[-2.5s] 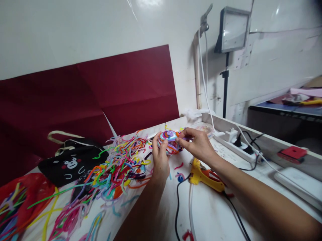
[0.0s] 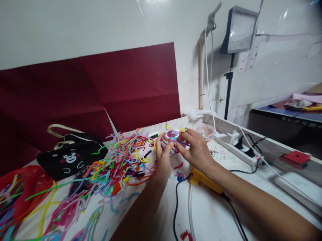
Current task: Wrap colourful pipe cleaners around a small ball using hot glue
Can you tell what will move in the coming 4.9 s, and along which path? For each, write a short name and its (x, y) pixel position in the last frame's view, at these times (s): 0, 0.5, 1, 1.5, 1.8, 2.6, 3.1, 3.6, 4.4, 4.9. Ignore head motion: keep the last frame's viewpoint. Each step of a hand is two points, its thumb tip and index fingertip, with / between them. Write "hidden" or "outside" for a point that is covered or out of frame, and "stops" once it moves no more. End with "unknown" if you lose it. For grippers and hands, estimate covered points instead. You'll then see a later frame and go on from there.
ball wrapped in colourful pipe cleaners: (171, 141) (170, 141) (165, 143) (161, 148) (160, 150) (163, 152) (168, 154) (172, 158) (174, 161) (174, 160)
yellow hot glue gun: (201, 179) (201, 179) (201, 179) (201, 175) (200, 174) (209, 163) (203, 164) (195, 167) (197, 167) (199, 167)
left hand: (171, 142)/(163, 134) (171, 141)/(163, 136) (162, 138)/(157, 136) (157, 140)/(153, 142) (157, 145)/(153, 144) (160, 146)/(155, 146) (165, 147)/(161, 146) (170, 150)/(166, 144) (175, 152)/(173, 145) (175, 152)/(172, 144)
right hand: (176, 142)/(177, 145) (176, 143)/(175, 145) (192, 137)/(188, 138) (212, 185)/(202, 179) (209, 181)/(200, 178) (212, 171)/(207, 157) unknown

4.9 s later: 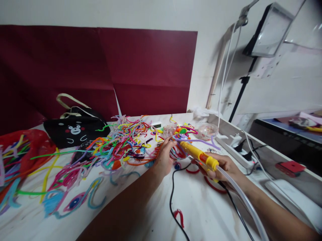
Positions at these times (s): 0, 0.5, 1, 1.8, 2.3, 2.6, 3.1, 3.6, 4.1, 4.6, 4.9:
ball wrapped in colourful pipe cleaners: (176, 149) (176, 149) (176, 148) (176, 148) (176, 148) (176, 148) (175, 149) (175, 148) (161, 139) (165, 135) (168, 136)
yellow hot glue gun: (200, 157) (201, 156) (200, 156) (201, 156) (201, 157) (201, 157) (201, 159) (201, 159) (202, 157) (191, 165) (193, 170)
left hand: (178, 141)/(176, 134) (179, 141)/(176, 134) (178, 141)/(175, 133) (178, 141)/(175, 132) (178, 141)/(174, 133) (176, 141)/(172, 133) (175, 142)/(172, 137) (175, 142)/(172, 136) (161, 133)/(157, 128) (164, 133)/(159, 126) (171, 138)/(163, 127)
right hand: (205, 174)/(196, 160) (206, 173)/(197, 159) (206, 172)/(197, 155) (206, 173)/(198, 156) (205, 175)/(197, 155) (206, 175)/(198, 156) (206, 178)/(198, 158) (206, 176)/(200, 158) (206, 172)/(202, 156) (195, 172)/(189, 163) (190, 150)/(184, 146)

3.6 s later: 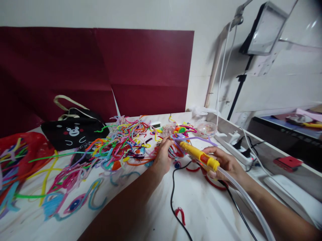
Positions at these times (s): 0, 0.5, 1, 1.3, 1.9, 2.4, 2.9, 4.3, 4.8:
ball wrapped in colourful pipe cleaners: (174, 147) (160, 139) (164, 134) (168, 135) (169, 136) (170, 136) (170, 137) (166, 138) (168, 139)
yellow hot glue gun: (201, 157) (201, 155) (191, 164) (194, 168) stops
left hand: (175, 141)/(171, 135) (161, 132)/(156, 128) (163, 132)/(158, 126) (170, 137)/(162, 126) (172, 139)/(164, 128) (174, 140)/(165, 129) (173, 140)/(166, 131) (166, 134)/(160, 129) (167, 135)/(162, 129)
right hand: (205, 173)/(199, 156) (206, 169)/(201, 154) (195, 171)/(188, 162) (190, 148)/(184, 145) (173, 138)/(180, 143) (176, 140)/(179, 144) stops

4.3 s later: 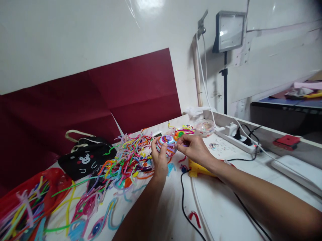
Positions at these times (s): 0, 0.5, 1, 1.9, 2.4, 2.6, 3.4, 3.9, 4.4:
right hand: (177, 146)/(178, 148) (175, 145)/(179, 148) (176, 146)/(180, 148) (176, 145)/(182, 148) (176, 145)/(183, 147) (176, 146)/(183, 146) (175, 146)/(182, 139) (176, 146)/(179, 140) (176, 146)/(179, 140)

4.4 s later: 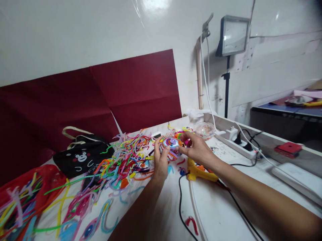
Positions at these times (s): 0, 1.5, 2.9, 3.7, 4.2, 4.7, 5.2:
left hand: (167, 146)/(162, 138) (168, 145)/(164, 138) (171, 146)/(168, 139) stops
right hand: (175, 148)/(179, 142) (175, 149)/(178, 142) (175, 150)/(181, 145) (177, 149)/(181, 145) (178, 149)/(181, 145) (178, 148)/(180, 144) (189, 157)/(186, 155)

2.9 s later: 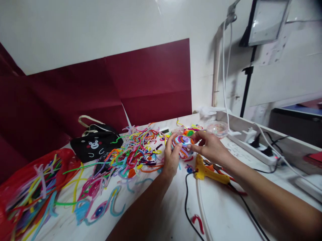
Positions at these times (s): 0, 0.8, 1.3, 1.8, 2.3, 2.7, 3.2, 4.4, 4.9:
ball wrapped in colourful pipe cleaners: (182, 145) (183, 145) (182, 145) (182, 144) (172, 144) (170, 141) (171, 138) stops
yellow hot glue gun: (208, 172) (208, 172) (208, 172) (208, 172) (208, 172) (203, 169) (206, 163) (209, 149) (204, 130)
right hand: (183, 146)/(190, 142) (186, 145)/(190, 141) (187, 145)/(190, 141) (187, 144)/(189, 141) (199, 155)/(195, 152) (211, 177)/(201, 172) (217, 172)/(207, 166) (217, 171)/(203, 153) (211, 146)/(206, 144)

